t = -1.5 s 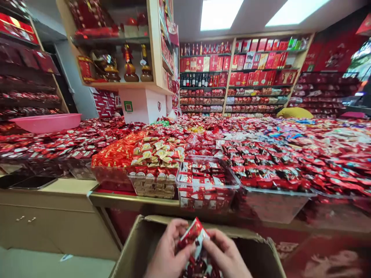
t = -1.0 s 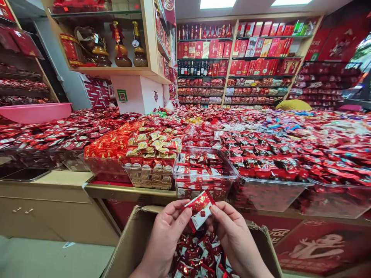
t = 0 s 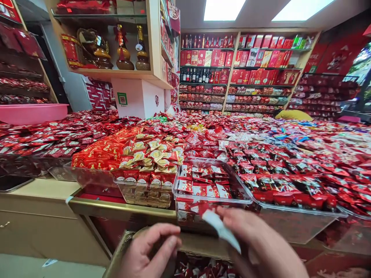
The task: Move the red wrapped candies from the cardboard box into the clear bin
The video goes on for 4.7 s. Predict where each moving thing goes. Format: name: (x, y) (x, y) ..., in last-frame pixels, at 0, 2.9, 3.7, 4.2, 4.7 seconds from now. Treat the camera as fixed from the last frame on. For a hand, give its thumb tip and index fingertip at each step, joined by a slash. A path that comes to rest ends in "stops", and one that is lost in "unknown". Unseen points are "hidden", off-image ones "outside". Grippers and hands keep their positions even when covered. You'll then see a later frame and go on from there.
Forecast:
red and white wrapped candy: hidden hidden (238, 259) (222, 268) (210, 177)

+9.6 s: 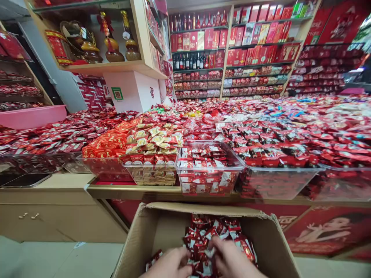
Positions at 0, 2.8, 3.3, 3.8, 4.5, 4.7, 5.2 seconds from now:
red and white wrapped candy: hidden hidden hidden (221, 241) (230, 218) (210, 235) (226, 269)
left hand: (190, 267)/(196, 259) (228, 155)/(226, 153) unknown

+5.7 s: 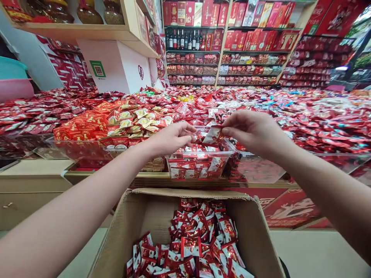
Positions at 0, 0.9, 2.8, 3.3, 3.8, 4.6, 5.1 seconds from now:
red and white wrapped candy: (213, 135) (208, 147) hidden hidden hidden hidden hidden
red and white wrapped candy: hidden hidden hidden hidden hidden (176, 227) (180, 213)
left hand: (195, 139)/(201, 133) (205, 150)/(206, 163) (217, 148)/(209, 153) (188, 181)/(186, 187) (176, 249)/(182, 244) (176, 210)/(181, 222) (172, 202)/(176, 194)
right hand: (224, 130)/(222, 129) (214, 148)/(213, 145) (225, 151)/(221, 154) (227, 205)/(225, 213) (178, 223)/(181, 221) (180, 221)/(182, 224) (187, 208)/(185, 208)

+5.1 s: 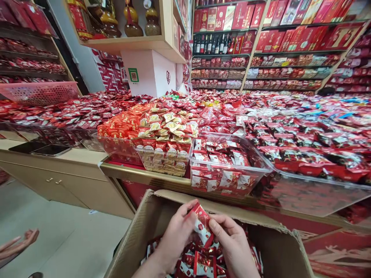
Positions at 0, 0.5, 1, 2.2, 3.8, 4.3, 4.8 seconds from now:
red and white wrapped candy: (202, 225) (195, 248) (227, 139) (201, 158) hidden hidden hidden
left hand: (196, 211)/(198, 202) (200, 258)/(199, 221) (145, 198)/(147, 189) (148, 199)/(151, 191) (168, 248)/(178, 238) (165, 259)/(169, 249) (193, 233)/(190, 235)

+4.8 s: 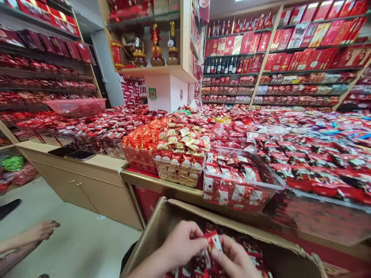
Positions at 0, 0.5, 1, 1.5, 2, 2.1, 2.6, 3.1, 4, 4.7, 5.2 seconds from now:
red and white wrapped candy: (212, 242) (219, 227) (221, 234) (221, 236) (234, 163) (230, 165) (228, 164) hidden hidden hidden hidden
left hand: (207, 242)/(203, 244) (216, 220)/(216, 218) (218, 226)/(215, 214) (219, 239)/(216, 220) (217, 167)/(226, 164) (218, 168)/(226, 167) (222, 166)/(227, 164) (234, 172)/(227, 179) (243, 174)/(230, 179) (244, 184)/(235, 185) (202, 274)/(204, 260)
right hand: (215, 246)/(212, 250) (226, 226)/(220, 231) (238, 235)/(228, 219) (234, 233)/(230, 232) (243, 157)/(239, 157) (238, 160)/(235, 162) (237, 172)/(235, 174) (238, 177)/(236, 182) (247, 183)/(246, 185) (252, 181)/(254, 185) (229, 273)/(212, 233)

